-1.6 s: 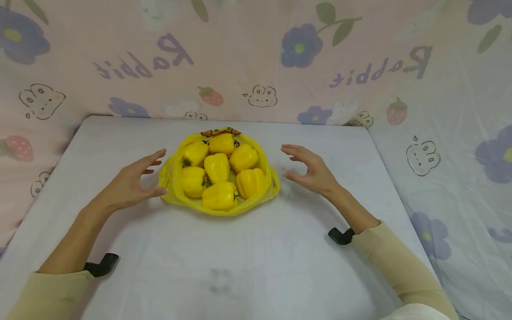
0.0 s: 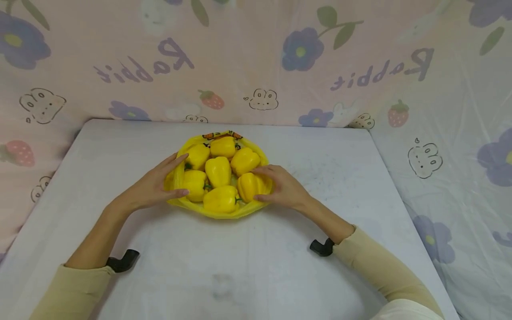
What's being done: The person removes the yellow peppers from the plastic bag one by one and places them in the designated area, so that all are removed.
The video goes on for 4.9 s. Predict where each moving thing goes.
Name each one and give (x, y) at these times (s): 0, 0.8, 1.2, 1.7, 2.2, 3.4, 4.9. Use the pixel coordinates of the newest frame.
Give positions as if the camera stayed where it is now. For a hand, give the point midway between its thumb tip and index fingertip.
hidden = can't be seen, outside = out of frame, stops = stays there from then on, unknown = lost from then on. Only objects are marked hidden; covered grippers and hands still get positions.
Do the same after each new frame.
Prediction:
yellow bell pepper: (252, 187) (251, 187) (255, 182) (265, 172) (274, 162) (290, 141) (293, 130)
right hand: (254, 186) (252, 188) (256, 183) (265, 172) (274, 161) (291, 139) (295, 127)

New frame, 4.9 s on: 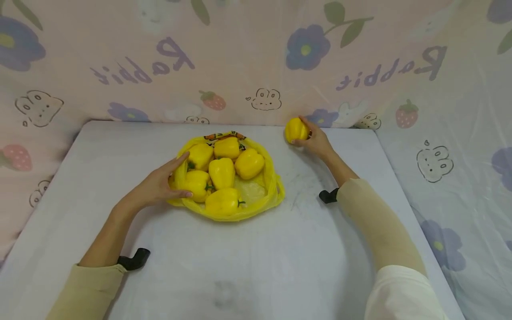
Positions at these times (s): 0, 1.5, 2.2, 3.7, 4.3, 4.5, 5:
right hand: (298, 127) (296, 126) (277, 138) (252, 158) stops

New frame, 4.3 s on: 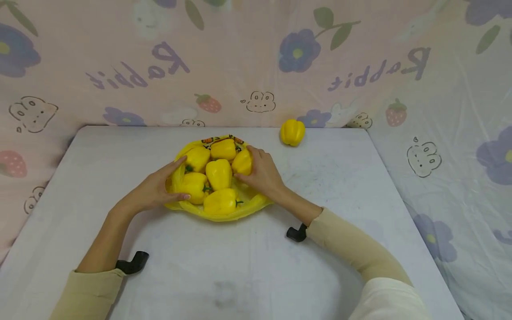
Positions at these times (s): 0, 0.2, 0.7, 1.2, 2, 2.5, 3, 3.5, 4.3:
yellow bell pepper: (242, 163) (243, 163) (245, 161) (253, 151) (275, 139) (287, 129) (299, 123) (311, 122) (317, 130)
right hand: (243, 161) (244, 160) (244, 159) (252, 148) (274, 138) (289, 128) (300, 121) (313, 119) (320, 126)

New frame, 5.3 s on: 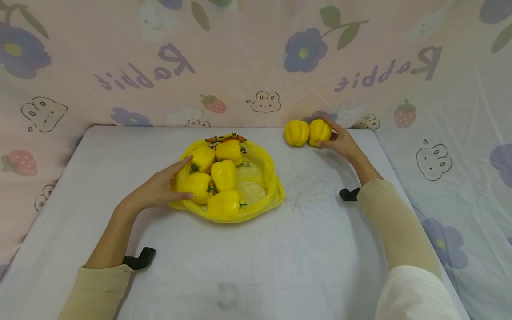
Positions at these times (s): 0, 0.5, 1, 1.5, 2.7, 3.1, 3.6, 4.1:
right hand: (325, 130) (329, 123) (317, 122) (297, 128) (245, 143) (235, 144) (227, 148) (228, 155)

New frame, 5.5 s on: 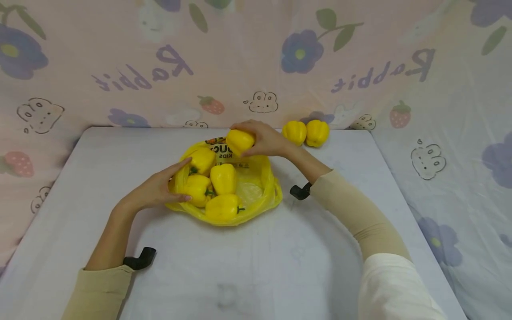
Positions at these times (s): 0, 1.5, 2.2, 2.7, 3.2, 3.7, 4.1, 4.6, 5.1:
yellow bell pepper: (239, 141) (300, 123) (322, 119) (332, 123) (340, 124) (342, 132) (339, 135) stops
right hand: (237, 141) (298, 118) (321, 112) (334, 113) (344, 115) (345, 123) (342, 127) (339, 128) (342, 125)

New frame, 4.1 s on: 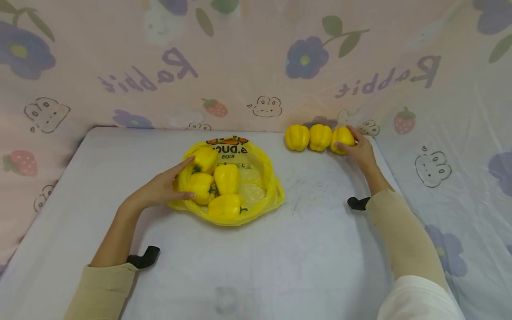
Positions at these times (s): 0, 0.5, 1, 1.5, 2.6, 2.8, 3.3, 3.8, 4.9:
right hand: (346, 131) (342, 132) (345, 129) (335, 129) (289, 145) (279, 150) (257, 162) (238, 172) (228, 175)

